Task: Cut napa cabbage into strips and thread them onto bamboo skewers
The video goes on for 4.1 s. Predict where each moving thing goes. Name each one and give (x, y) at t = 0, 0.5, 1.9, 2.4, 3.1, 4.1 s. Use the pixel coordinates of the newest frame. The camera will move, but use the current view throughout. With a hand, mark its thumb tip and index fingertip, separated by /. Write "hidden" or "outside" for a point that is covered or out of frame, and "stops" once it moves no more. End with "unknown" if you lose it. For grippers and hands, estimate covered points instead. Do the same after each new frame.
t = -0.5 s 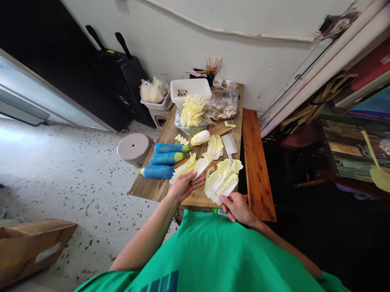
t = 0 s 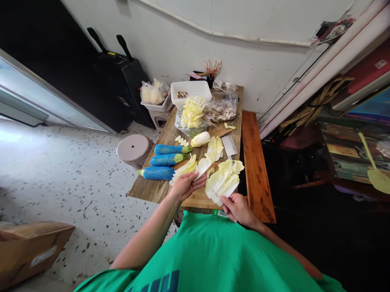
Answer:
bamboo skewer of cabbage leaves: (224, 180) (224, 181) (229, 184) (232, 184) (232, 185) (233, 178)
napa cabbage strip: (205, 164) (205, 165) (211, 168) (216, 168) (217, 169) (220, 170)
left hand: (199, 174)/(199, 174) (199, 174)/(199, 174) (203, 178)/(206, 176) (203, 176)/(206, 175) (207, 180)/(209, 179) (210, 176)/(214, 179)
right hand: (221, 196)/(226, 210) (220, 197)/(226, 212) (225, 201)/(232, 215) (228, 201)/(234, 214) (228, 201)/(234, 216) (227, 196)/(232, 209)

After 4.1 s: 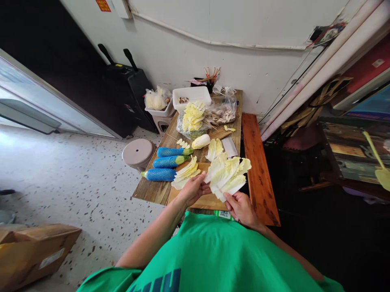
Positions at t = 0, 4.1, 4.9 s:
bamboo skewer of cabbage leaves: (230, 177) (196, 106) (196, 106)
left hand: (208, 175)/(213, 178) (210, 156)/(210, 157) unknown
right hand: (224, 193)/(229, 207) (220, 135)/(220, 133) (227, 139)/(226, 136)

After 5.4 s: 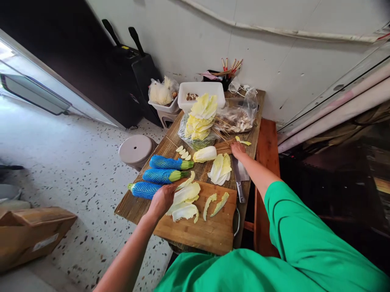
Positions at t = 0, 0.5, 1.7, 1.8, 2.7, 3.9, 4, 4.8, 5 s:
napa cabbage strip: (183, 194) (171, 195) (151, 237) (152, 240) (159, 268) (187, 272) (188, 274) (196, 275) (198, 274)
left hand: (176, 191)/(179, 194) (171, 208)/(173, 201) (153, 258)/(158, 245) (154, 260)/(158, 249) outside/(151, 282) (161, 274)/(172, 278) (162, 277)/(174, 281) (172, 287)/(182, 287) (174, 289)/(183, 287)

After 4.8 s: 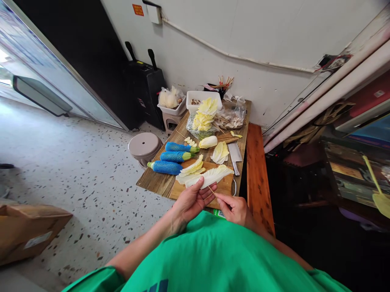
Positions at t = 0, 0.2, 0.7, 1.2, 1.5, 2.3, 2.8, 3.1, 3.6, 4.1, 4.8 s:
bamboo skewer: (214, 194) (215, 194) (216, 195) (217, 196) (215, 195) (231, 190) (227, 195) (226, 196) (225, 193) (229, 197) (230, 199)
napa cabbage strip: (216, 175) (217, 175) (219, 176) (221, 180) (214, 176) (227, 183) (224, 188) (223, 189) (226, 183) (231, 185) (234, 188)
napa cabbage strip: (190, 180) (190, 180) (190, 180) (190, 180) (190, 180) (190, 180) (195, 178) (196, 178) (214, 170) (217, 164) (217, 165)
left hand: (204, 179)/(208, 180) (205, 180)/(209, 181) (207, 182)/(212, 183) (210, 184)/(215, 186) (203, 179)/(207, 180) (195, 180)/(192, 177) (189, 179)/(186, 179) (188, 177)/(189, 178) (204, 177)/(204, 176) (205, 173)/(207, 171) (206, 175)/(208, 172)
right hand: (219, 201)/(211, 194) (219, 200)/(212, 194) (219, 199)/(213, 197) (216, 196)/(212, 198) (219, 199)/(216, 205) (229, 190)/(225, 196) (225, 194)/(223, 201) (224, 196)/(223, 204) (226, 196)/(223, 199) (231, 199)/(227, 202) (233, 202)/(228, 205)

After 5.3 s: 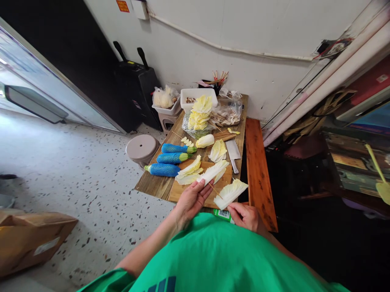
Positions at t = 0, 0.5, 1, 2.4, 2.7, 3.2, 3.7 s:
bamboo skewer: (228, 205) (227, 206) (226, 204) (220, 203) (219, 197) (220, 198) (220, 201)
napa cabbage strip: (231, 193) (230, 194) (229, 192) (221, 189) (222, 185) (222, 188) (222, 192)
napa cabbage strip: (214, 171) (214, 171) (215, 175) (214, 178) (213, 178) (214, 175) (216, 180)
left hand: (205, 181)/(204, 180) (206, 185)/(206, 181) (205, 184)/(208, 182) (209, 187)/(211, 183) (215, 187)/(216, 186) (212, 182)/(216, 183) (216, 185)/(217, 181)
right hand: (230, 208)/(226, 212) (228, 209)/(225, 213) (228, 207)/(224, 210) (224, 205)/(221, 213) (221, 203)/(217, 206) (222, 199)/(218, 205) (221, 204)/(217, 209)

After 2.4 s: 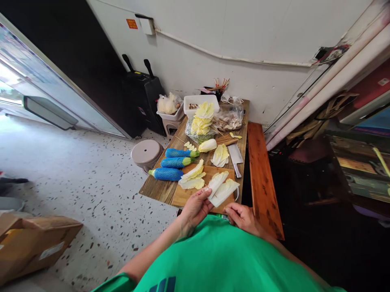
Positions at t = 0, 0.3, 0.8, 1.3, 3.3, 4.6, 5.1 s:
bamboo skewer: (224, 207) (222, 201) (223, 202) (223, 205) (227, 212) stops
napa cabbage strip: (224, 192) (225, 188) (225, 191) (225, 195) (228, 201) stops
napa cabbage strip: (217, 182) (217, 181) (218, 179) (219, 184) (216, 195) (216, 196) (215, 198)
napa cabbage strip: (193, 172) (193, 172) (193, 172) (193, 172) (207, 177) (205, 177) (205, 180)
left hand: (213, 190)/(214, 187) (218, 191)/(219, 189) (215, 186)/(219, 187) (219, 189)/(220, 185) (200, 184)/(204, 182) (200, 185)/(202, 184) (202, 188)/(202, 190)
right hand: (227, 209)/(225, 216) (224, 206)/(220, 210) (225, 203)/(221, 209) (224, 208)/(221, 213) (230, 215)/(229, 224) (232, 217)/(228, 221) (232, 219)/(231, 227)

